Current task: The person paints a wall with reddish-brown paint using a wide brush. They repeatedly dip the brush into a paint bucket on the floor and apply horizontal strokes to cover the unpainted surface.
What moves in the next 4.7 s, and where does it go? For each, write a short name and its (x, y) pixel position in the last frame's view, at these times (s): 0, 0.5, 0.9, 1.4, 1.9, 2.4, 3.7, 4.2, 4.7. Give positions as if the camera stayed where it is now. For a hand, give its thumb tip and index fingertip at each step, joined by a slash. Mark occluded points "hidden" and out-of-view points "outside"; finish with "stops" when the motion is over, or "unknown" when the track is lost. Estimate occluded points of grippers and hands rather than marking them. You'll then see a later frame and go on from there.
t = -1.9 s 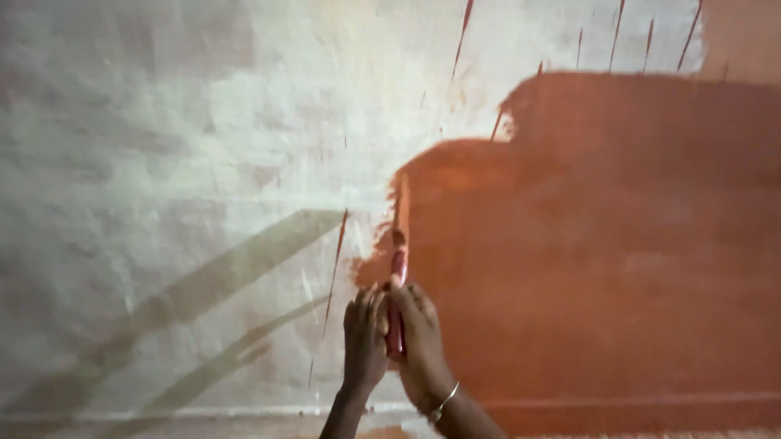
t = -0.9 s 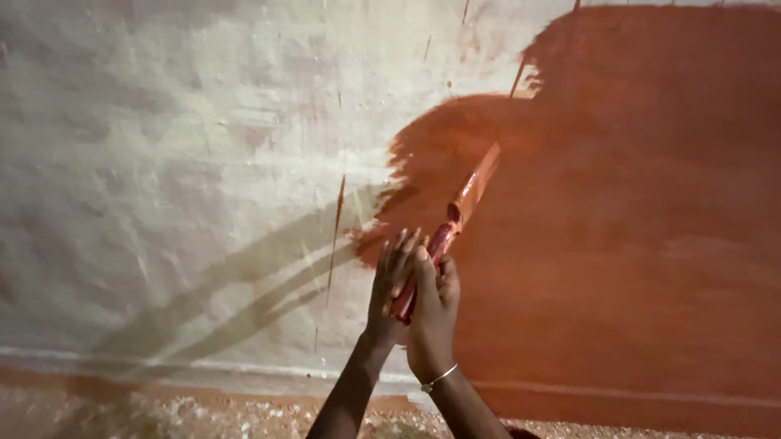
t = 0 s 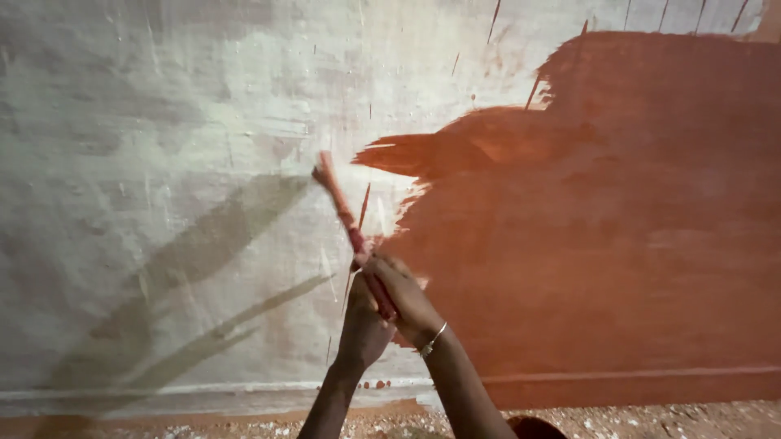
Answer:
wide paintbrush with red handle: (354, 234) (400, 214) (464, 216) (440, 205) (395, 218) (419, 224) (366, 247) (409, 238) (460, 239)
left hand: (393, 303)/(385, 278) (393, 302)/(387, 274) (399, 306)/(394, 277) (394, 308)/(390, 279) (400, 318)/(396, 291) (413, 312)/(409, 285) (409, 308)/(388, 268) (399, 303)/(388, 270) (397, 307)/(391, 277)
right hand: (377, 251)/(367, 265) (406, 231)/(392, 249) (442, 219)/(427, 234) (437, 219)/(418, 231) (415, 228)/(402, 248) (419, 241)/(414, 262) (374, 254)/(363, 273) (399, 253)/(388, 267) (438, 247)/(423, 262)

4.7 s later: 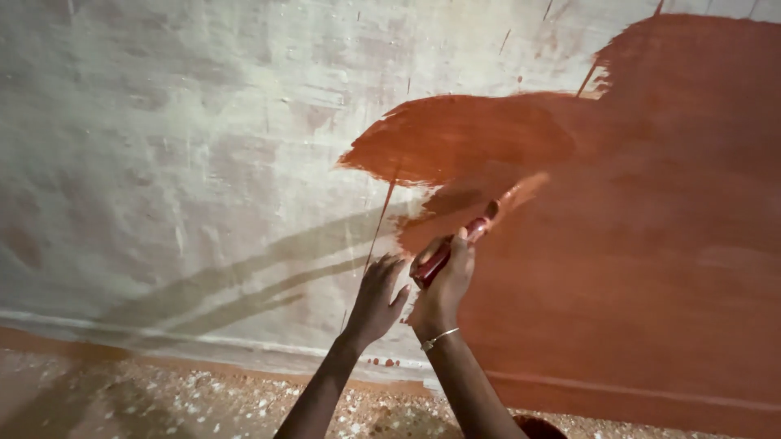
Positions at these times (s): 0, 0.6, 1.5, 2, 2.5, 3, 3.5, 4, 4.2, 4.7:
wide paintbrush with red handle: (480, 227) (553, 219) (373, 198) (450, 202) (470, 207) (448, 196) (435, 207) (519, 214) (496, 220) (506, 232)
left hand: (409, 289)/(406, 258) (423, 290)/(424, 265) (434, 294)/(434, 266) (408, 280)/(403, 247) (402, 286)/(400, 261) (400, 288)/(399, 264) (418, 292)/(419, 267) (440, 297)/(442, 271) (449, 297)/(451, 271) (468, 302)/(470, 272)
right hand: (456, 233)/(437, 246) (534, 228)/(514, 241) (384, 212)/(374, 235) (437, 212)/(417, 223) (457, 213)/(439, 232) (445, 212)/(432, 231) (465, 218)/(440, 232) (530, 230)/(511, 242) (530, 235)/(506, 245) (525, 247)/(503, 256)

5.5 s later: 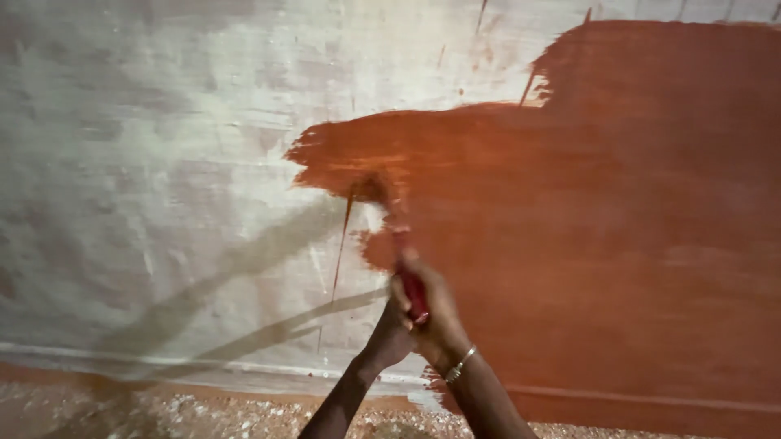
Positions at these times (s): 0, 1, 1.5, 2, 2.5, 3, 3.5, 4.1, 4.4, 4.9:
wide paintbrush with red handle: (402, 244) (359, 245) (408, 244) (428, 241) (429, 236) (401, 224) (326, 252) (330, 250) (422, 247) (414, 230)
left hand: (427, 322)/(423, 292) (397, 309)/(387, 275) (394, 316)/(387, 276) (393, 314)/(389, 275) (390, 305)/(384, 271) (400, 311)/(396, 285) (408, 321)/(406, 296) (409, 318)/(402, 286) (403, 311)/(399, 278) (401, 315)/(403, 290)
right hand: (411, 258)/(395, 281) (367, 256)/(355, 277) (393, 257)/(380, 272) (408, 251)/(389, 270) (416, 246)/(398, 260) (400, 239)/(388, 260) (348, 256)/(342, 279) (357, 260)/(350, 282) (402, 259)/(386, 279) (399, 245)/(386, 266)

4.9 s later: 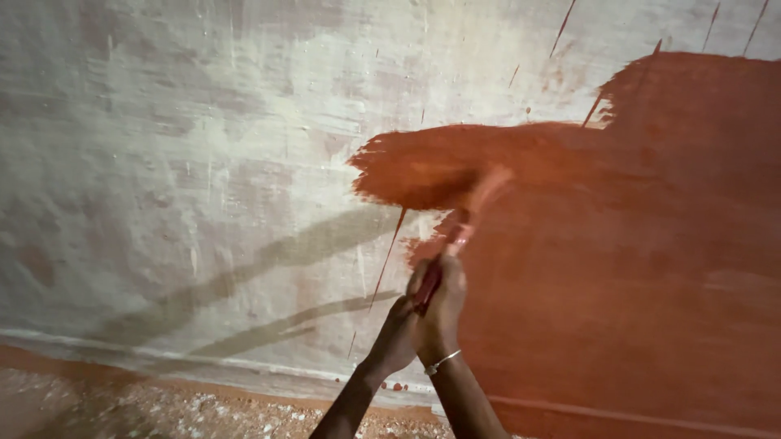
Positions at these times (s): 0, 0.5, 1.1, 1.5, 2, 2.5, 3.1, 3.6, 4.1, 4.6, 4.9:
wide paintbrush with red handle: (458, 237) (409, 227) (441, 224) (501, 246) (609, 258) (565, 261) (499, 267) (614, 257) (686, 233) (609, 215) (667, 268)
left hand: (430, 320)/(432, 296) (436, 332)/(438, 306) (438, 326)/(438, 306) (445, 332)/(447, 308) (457, 331)/(460, 309) (479, 341)/(483, 316) (505, 348)/(505, 334) (500, 340)/(504, 313) (500, 336)/(506, 312) (505, 345)/(511, 320) (508, 349)/(514, 324)
right hand: (441, 251)/(428, 271) (422, 242)/(409, 265) (454, 237)/(440, 251) (501, 252)/(486, 283) (598, 270)/(578, 286) (571, 278)/(561, 293) (532, 283)/(519, 298) (616, 265)/(600, 288) (666, 243)/(636, 253) (622, 238)/(602, 244) (660, 264)/(639, 278)

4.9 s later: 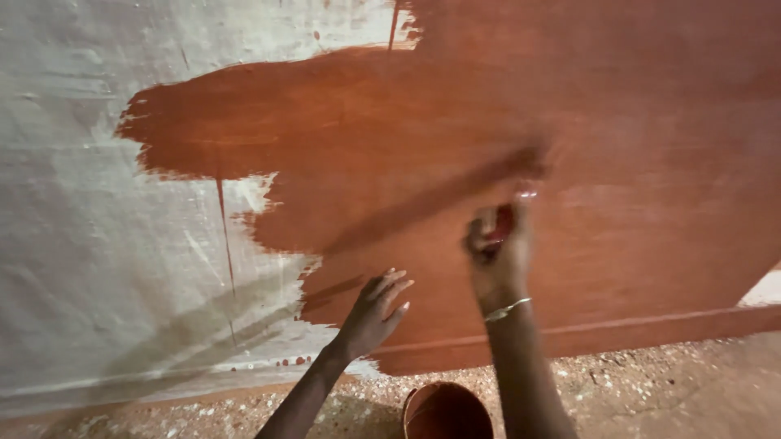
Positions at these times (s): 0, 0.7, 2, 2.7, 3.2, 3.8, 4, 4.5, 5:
wide paintbrush with red handle: (521, 199) (522, 220) (370, 221) (323, 211) (307, 211) (271, 204) (295, 208) (279, 202) (258, 193)
left hand: (405, 306)/(408, 280) (408, 306)/(408, 282) (354, 305)/(353, 275) (320, 305)/(319, 286) (313, 308)/(316, 283) (323, 309)/(321, 276) (320, 303)/(318, 271) (317, 304)/(318, 278) (317, 308)/(318, 288)
right hand: (516, 196)/(499, 214) (500, 216)/(484, 234) (345, 224)/(328, 248) (298, 229)/(287, 251) (295, 223)/(282, 245) (263, 220)/(255, 247) (271, 226)/(259, 254) (264, 222)/(251, 246) (278, 211)/(268, 232)

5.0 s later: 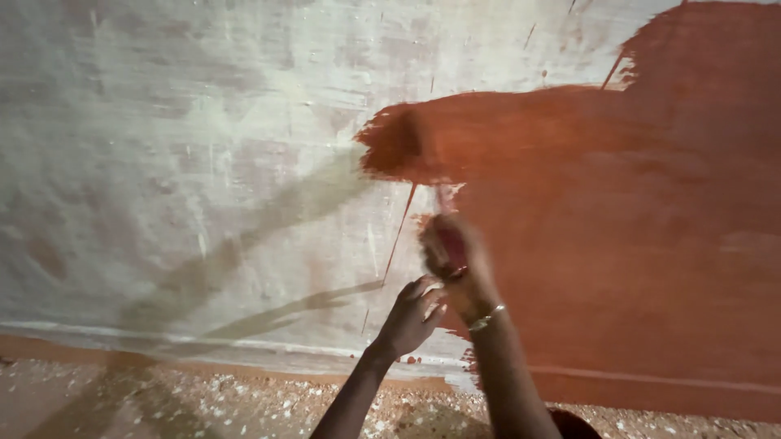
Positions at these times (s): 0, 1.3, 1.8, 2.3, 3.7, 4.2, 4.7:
wide paintbrush with red handle: (441, 198) (484, 228) (539, 210) (618, 206) (447, 228) (554, 207) (529, 192)
left hand: (443, 308)/(445, 289) (485, 329)/(487, 308) (485, 330)/(487, 315) (477, 327)/(480, 315) (437, 299)/(430, 269) (441, 302)/(442, 280) (453, 306)/(455, 285)
right hand: (455, 215)/(443, 231) (515, 243)/(509, 268) (545, 226)/(537, 246) (595, 215)/(576, 232) (434, 242)/(425, 264) (531, 218)/(513, 233) (539, 205)/(529, 215)

